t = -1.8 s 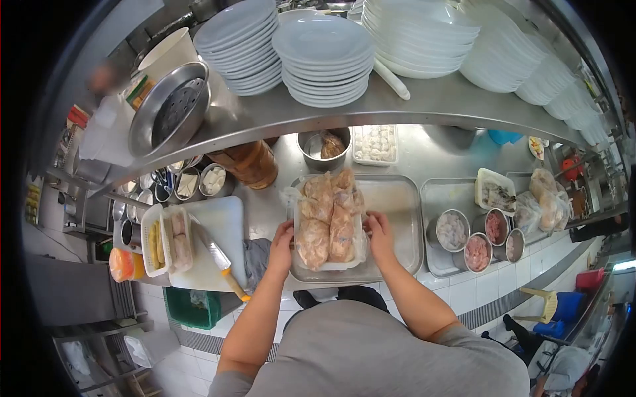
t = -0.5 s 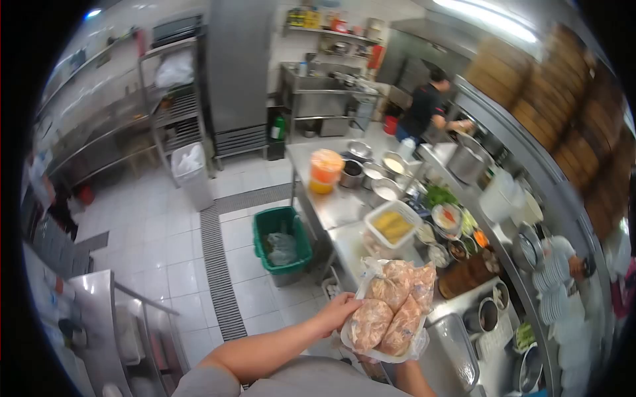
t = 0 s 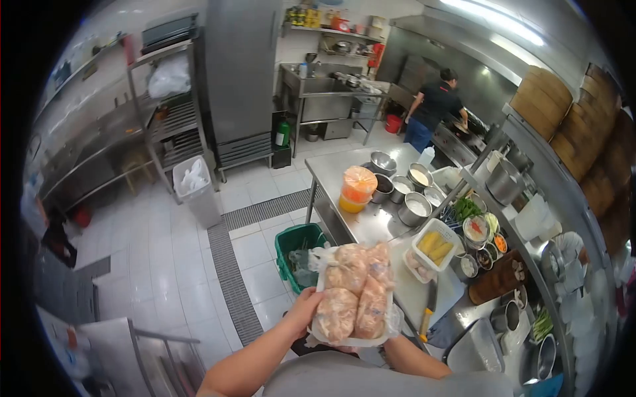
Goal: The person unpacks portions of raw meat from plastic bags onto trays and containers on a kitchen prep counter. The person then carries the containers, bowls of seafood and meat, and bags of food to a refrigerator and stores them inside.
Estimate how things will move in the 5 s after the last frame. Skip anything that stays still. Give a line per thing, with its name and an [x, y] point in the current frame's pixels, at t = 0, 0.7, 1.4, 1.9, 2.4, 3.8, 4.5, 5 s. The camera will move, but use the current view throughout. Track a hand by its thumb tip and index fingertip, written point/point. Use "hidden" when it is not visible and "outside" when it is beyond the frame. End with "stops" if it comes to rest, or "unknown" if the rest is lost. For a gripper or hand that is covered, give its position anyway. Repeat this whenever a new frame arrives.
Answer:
white tray of bagged raw chicken: [353, 296] [232, 173] [269, 123] hidden hidden hidden [238, 91] [244, 88]
refrigerator door: [241, 71] [241, 71] [241, 71] [241, 71] [235, 54] [146, 154] stops
left hand: [324, 291]/[327, 290] [206, 197]/[212, 197] [245, 138]/[249, 141] [225, 115]/[227, 116] [276, 46]/[274, 42] [215, 125]/[215, 132] [233, 105]/[238, 108] [240, 90]/[243, 91]
right hand: [361, 293]/[354, 288] [250, 195]/[248, 194] unknown

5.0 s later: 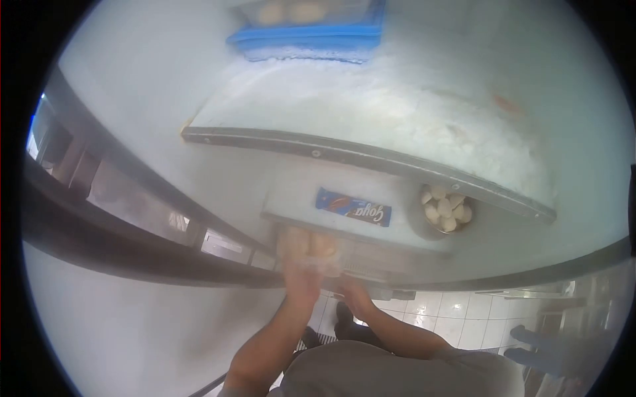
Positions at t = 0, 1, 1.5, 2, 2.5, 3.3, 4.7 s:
white tray of bagged raw chicken: [310, 248] [257, 319] stops
left hand: [290, 251]/[303, 235] [237, 383]/[240, 363] outside outside outside outside outside
right hand: [345, 278]/[337, 274] [319, 358]/[316, 354] outside outside outside unknown

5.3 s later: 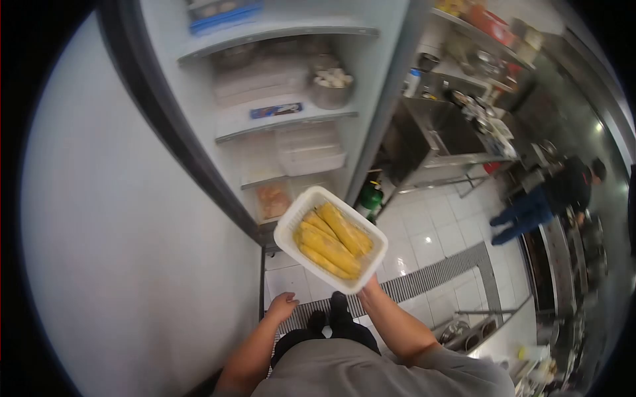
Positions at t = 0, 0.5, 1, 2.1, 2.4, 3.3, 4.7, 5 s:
stacked white baskets of yellow rolls and meat: [331, 240] [261, 175] [247, 155] stops
left hand: [298, 301]/[291, 292] [276, 363]/[271, 358] [281, 307]/[276, 301] [423, 149]/[412, 138] [422, 145]/[411, 142] [474, 135]/[467, 126] [486, 110]/[483, 98] [483, 120]/[477, 115]
right hand: [354, 248]/[346, 240] [272, 189]/[273, 187] [273, 219]/[277, 214] [480, 202]/[476, 204] [488, 183]/[485, 185] [481, 110]/[480, 112] [485, 109]/[485, 108] [497, 116]/[497, 114]

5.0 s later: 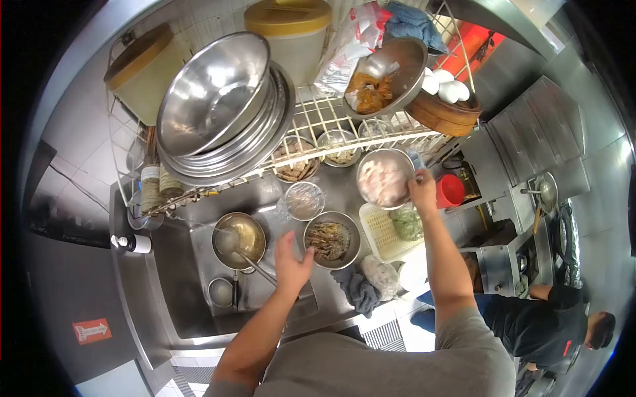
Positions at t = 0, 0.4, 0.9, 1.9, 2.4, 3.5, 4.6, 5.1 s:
steel bowl of pale raw fish pieces: [385, 178] [392, 174] [394, 170] [222, 344] outside [86, 296] [86, 315] [86, 315]
steel bowl of whole prawns: [331, 240] [331, 242] [297, 274] outside outside outside [156, 372] [111, 301]
left hand: [312, 247]/[296, 232] [310, 255]/[308, 257] [274, 290]/[273, 292] outside outside outside [156, 392]/[158, 392] outside
right hand: [411, 178]/[413, 172] [412, 166]/[417, 161] [413, 166]/[414, 164] [237, 351]/[234, 342] outside/[181, 394] [92, 301]/[95, 295] [158, 377]/[159, 372] [108, 305]/[108, 301]

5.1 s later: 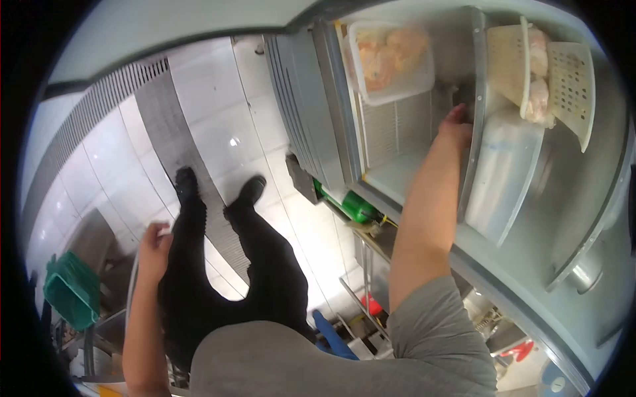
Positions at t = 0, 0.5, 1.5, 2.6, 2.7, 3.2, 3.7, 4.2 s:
steel bowl of grey-white seafood: hidden hidden [442, 307] [442, 307] [442, 307] [437, 305] [439, 318] [447, 322]
left hand: [168, 232]/[167, 225] [123, 275]/[121, 271] [426, 322]/[438, 307] [467, 273]/[481, 262] [469, 276]/[483, 266] [401, 326]/[411, 320] [446, 334]/[453, 330] [438, 321]/[451, 318]
right hand: [478, 123]/[475, 113] [486, 111]/[484, 102] [306, 345]/[307, 339] [407, 337]/[407, 334] [423, 334]/[423, 330] [436, 308]/[434, 305] [437, 322]/[439, 319] [444, 323]/[451, 318]

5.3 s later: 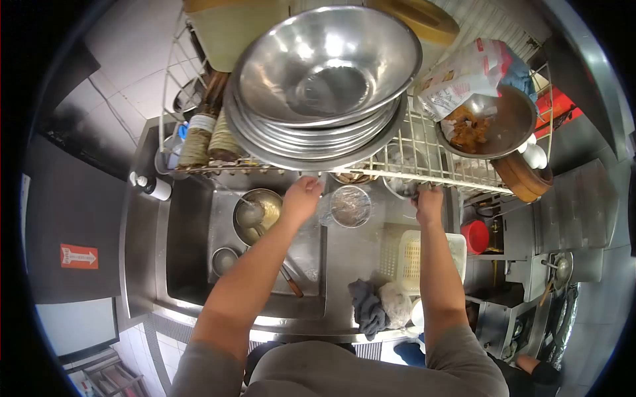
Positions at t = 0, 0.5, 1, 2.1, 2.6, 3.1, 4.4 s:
steel bowl of grey-white seafood: [405, 174] [408, 193] [410, 215] [127, 352] [74, 278] stops
steel bowl of sliced pork: [354, 176] [298, 192] [236, 211] outside [112, 366] [93, 332] hidden
left hand: [323, 184]/[314, 177] [330, 169]/[324, 168] [218, 231]/[223, 232] outside [117, 380]/[118, 378] [95, 346]/[96, 343] [36, 244]/[40, 241]
right hand: [419, 180]/[419, 173] [419, 176]/[417, 177] [423, 231]/[425, 223] [134, 347]/[134, 341] [81, 277]/[83, 274] [81, 279]/[85, 274] [36, 244]/[36, 236]

